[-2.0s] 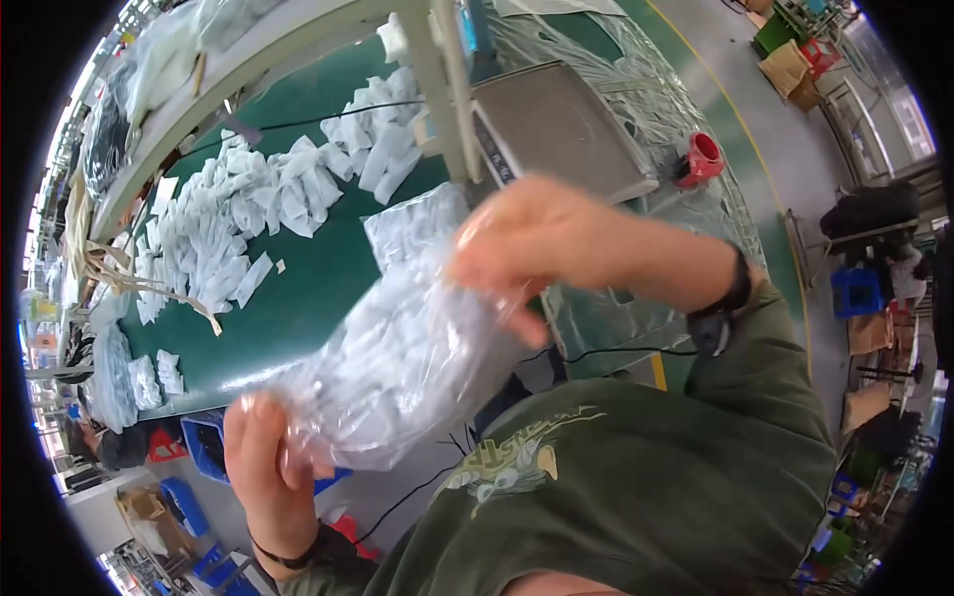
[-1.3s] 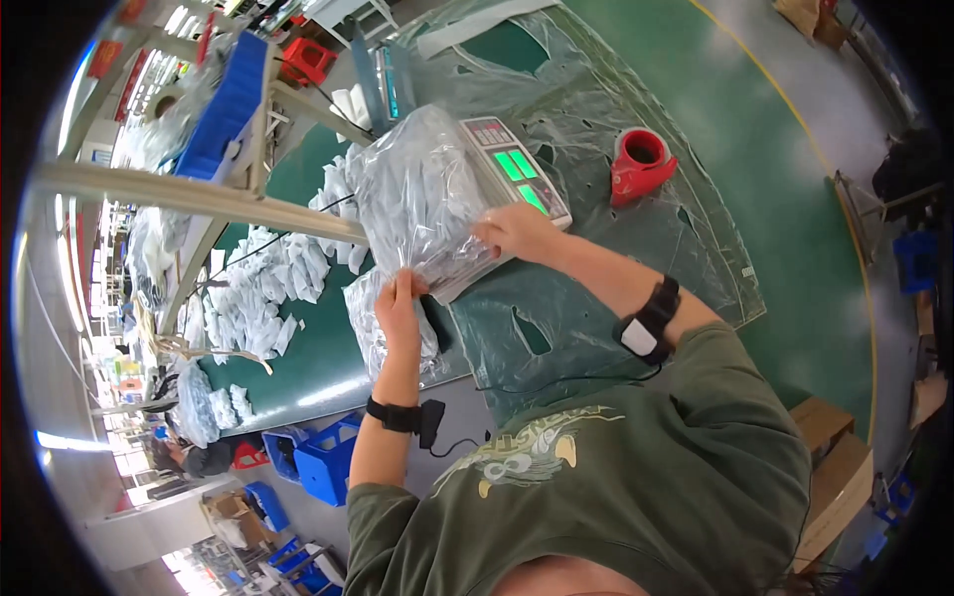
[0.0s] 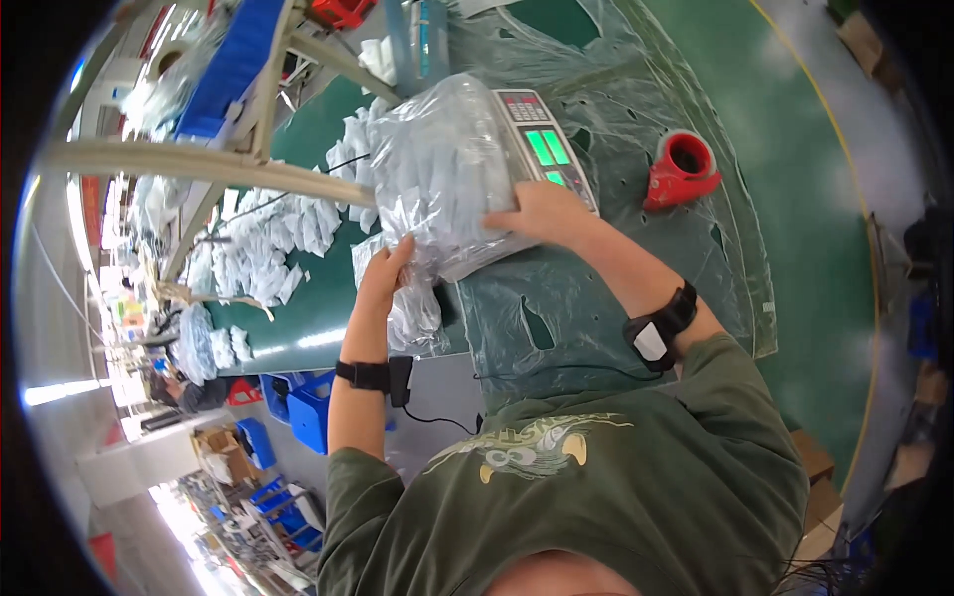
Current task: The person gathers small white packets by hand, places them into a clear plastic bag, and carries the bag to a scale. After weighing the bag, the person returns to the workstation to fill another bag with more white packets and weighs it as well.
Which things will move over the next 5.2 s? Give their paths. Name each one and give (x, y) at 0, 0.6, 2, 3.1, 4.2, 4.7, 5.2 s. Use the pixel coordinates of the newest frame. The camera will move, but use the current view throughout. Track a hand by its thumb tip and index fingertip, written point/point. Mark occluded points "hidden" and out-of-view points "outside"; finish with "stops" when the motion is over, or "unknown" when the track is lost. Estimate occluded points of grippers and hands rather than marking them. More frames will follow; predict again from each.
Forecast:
clear bag of white packets: (443, 174) (311, 217) (333, 312) stops
bunch of small white packets: (241, 344) (241, 344) (241, 344) (248, 345) (238, 345) (226, 343) (222, 346)
left hand: (404, 237)/(409, 252) (236, 246)/(258, 227) (300, 391)/(305, 391) (253, 358)/(242, 330) (231, 352)/(220, 349) (222, 354)/(222, 353) (226, 357)/(225, 356)
right hand: (500, 215)/(519, 203) (299, 122)/(317, 131) (298, 377)/(304, 370) (253, 339)/(248, 329) (244, 351)/(238, 337) (236, 353)/(228, 342) (231, 356)/(221, 349)

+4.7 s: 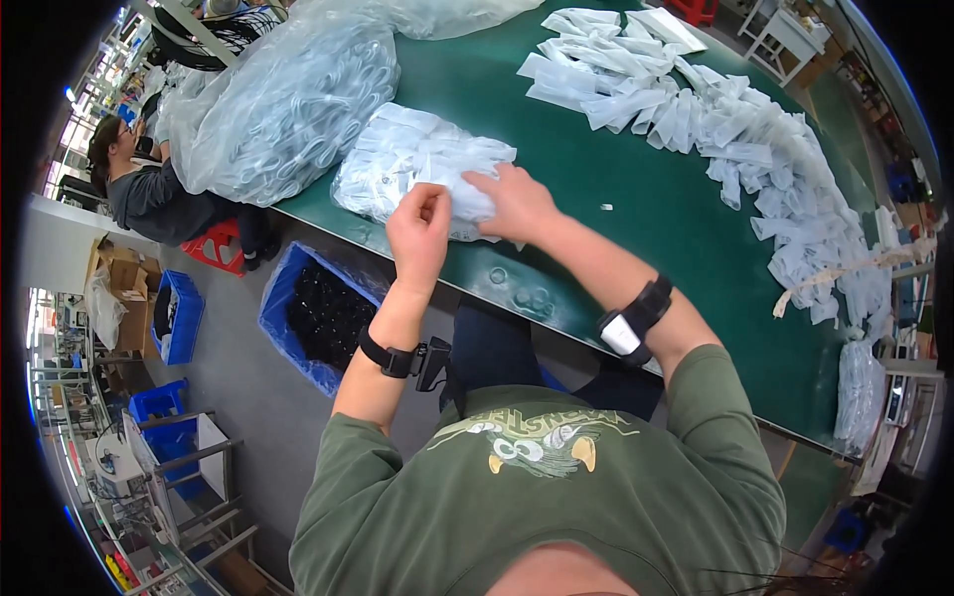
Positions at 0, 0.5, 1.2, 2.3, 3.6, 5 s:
clear bag of white packets: (417, 168) (409, 171) (406, 174) (420, 168) (606, 204) (794, 383)
bunch of small white packets: (474, 179) (448, 169) hidden hidden hidden hidden
left hand: (452, 199)/(450, 195) (468, 221)/(466, 215) (458, 222)/(437, 192) (350, 205)/(344, 227) (596, 307)/(591, 300) (754, 373)/(726, 355)
right hand: (486, 231)/(468, 182) (449, 221)/(439, 177) (490, 182)/(489, 142) (497, 78)/(517, 96) (692, 218)/(679, 217) (848, 385)/(833, 397)

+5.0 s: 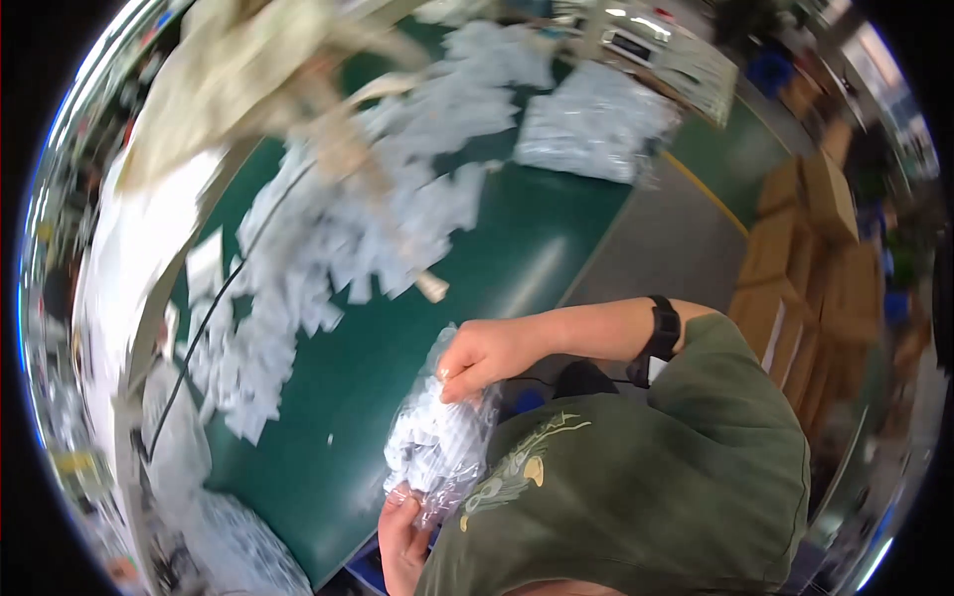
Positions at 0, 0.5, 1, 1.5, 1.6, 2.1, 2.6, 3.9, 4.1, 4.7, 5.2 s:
clear bag of white packets: (440, 432) (781, 182) outside (616, 16) (617, 21) (611, 22) (611, 22) (620, 15) outside (729, 162) (602, 410)
left hand: (405, 492)/(406, 472) (766, 165)/(751, 171) outside (633, 29)/(632, 36) (636, 37)/(634, 46) (635, 45)/(623, 73) (636, 52)/(628, 83) (630, 24)/(623, 29) outside (768, 203)/(750, 199) (622, 484)/(602, 465)
right hand: (450, 397)/(469, 393) (816, 163)/(809, 171) outside (658, 18)/(656, 26) (663, 28)/(661, 37) (702, 67)/(701, 79) (705, 73)/(704, 83) (652, 3)/(648, 12) outside (714, 100)/(716, 108) (565, 366)/(569, 367)

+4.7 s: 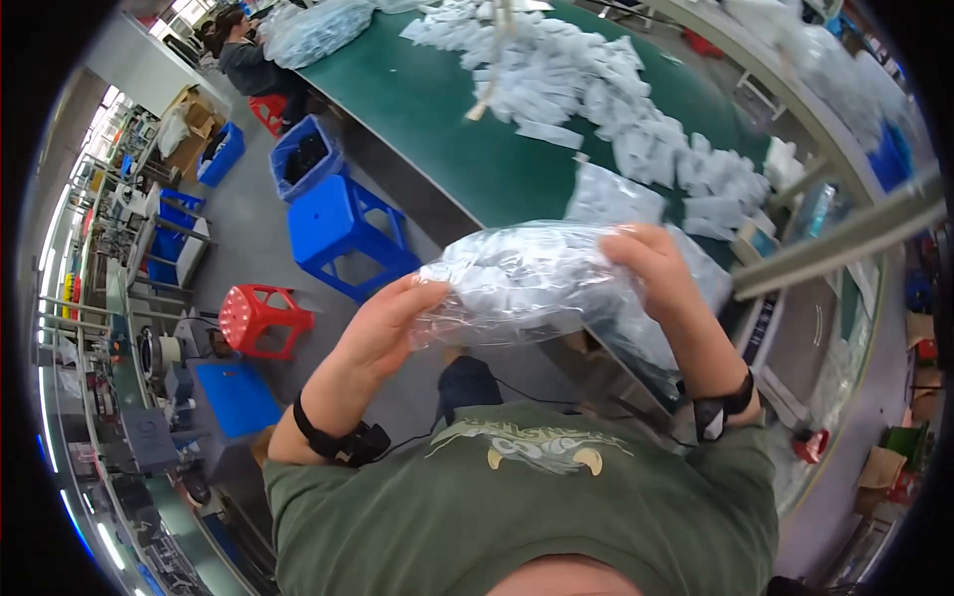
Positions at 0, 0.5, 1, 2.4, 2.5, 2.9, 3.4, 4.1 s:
clear bag of white packets: (529, 280) (350, 144) (364, 52) (382, 77) stops
stack of small white packets: hidden hidden hidden (450, 99) (450, 99) (422, 111) (422, 112) (407, 120)
left hand: (446, 285)/(465, 278) (299, 144)/(317, 145) (331, 63)/(335, 64) (372, 130)/(379, 124) (385, 127)/(394, 120) (404, 120)/(415, 106) stops
right hand: (611, 244)/(605, 258) (377, 101)/(378, 109) (380, 47)/(384, 53) (453, 117)/(453, 101) (447, 119)/(453, 103) (445, 104)/(456, 104) (448, 108)/(454, 107) (435, 107)/(444, 105)

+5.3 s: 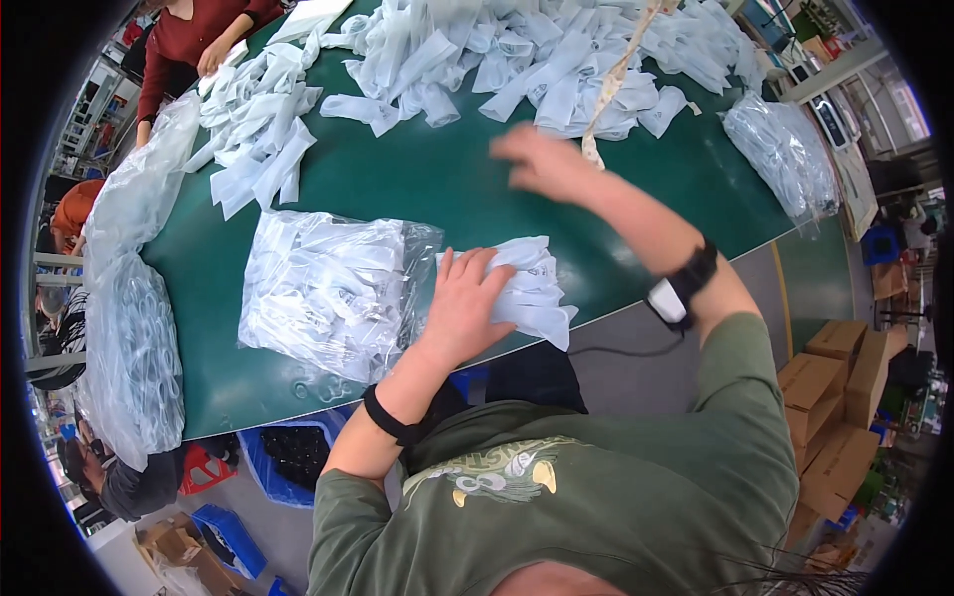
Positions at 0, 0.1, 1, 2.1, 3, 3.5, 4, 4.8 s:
clear bag of white packets: (337, 292) (337, 292) (337, 292) (337, 292) (337, 292) (323, 285) (300, 291) (330, 284)
stack of small white packets: (522, 289) (523, 289) (507, 288) (519, 282) (516, 274) (494, 276) (372, 308) (354, 314)
left hand: (503, 324)/(512, 262) (508, 328)/(513, 263) (508, 315)/(493, 247) (520, 298)/(490, 221) (518, 323)/(518, 303) (389, 323)/(362, 303) (345, 344)/(338, 335) (290, 314)/(290, 301)
right hand: (517, 182)/(497, 160) (513, 105)/(499, 90) (530, 312)/(490, 253) (550, 276)/(496, 256) (522, 311)/(517, 240) (516, 306)/(490, 244) (370, 336)/(328, 277) (379, 329)/(328, 276)

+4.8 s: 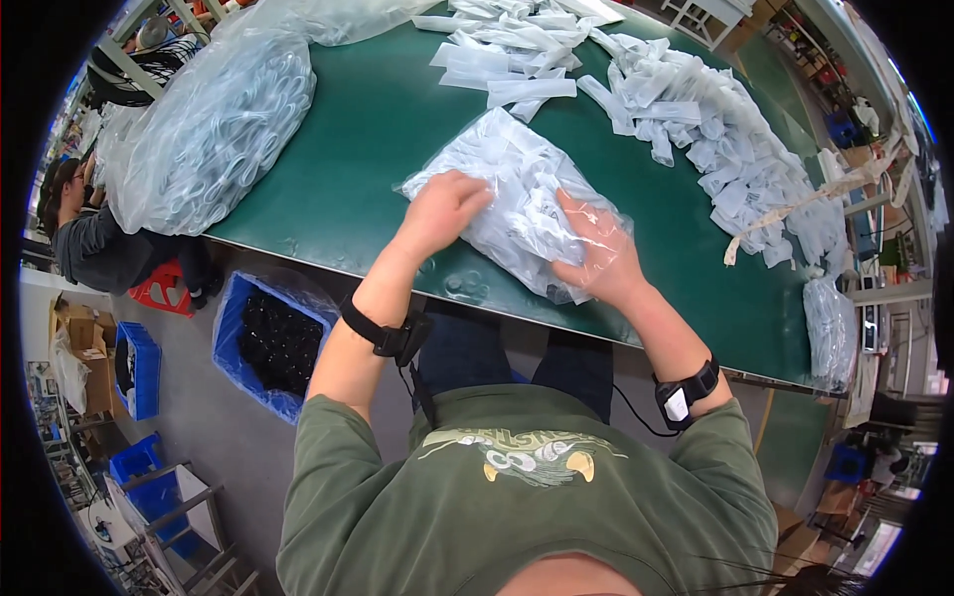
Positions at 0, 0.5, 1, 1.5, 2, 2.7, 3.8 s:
clear bag of white packets: (514, 201) (512, 199) (511, 202) (508, 201) (508, 201) (491, 196) (489, 206)
left hand: (482, 194)/(481, 185) (486, 223)/(486, 204) (508, 208)/(503, 171) (474, 200)/(472, 179) (432, 169)/(429, 162) (595, 296)/(591, 277) (580, 304)/(578, 301)
right hand: (558, 262)/(560, 192) (543, 258)/(527, 190) (528, 261)/(528, 196) (522, 271)/(516, 197) (502, 253)/(496, 188) (484, 231)/(478, 179) (465, 232)/(458, 165)

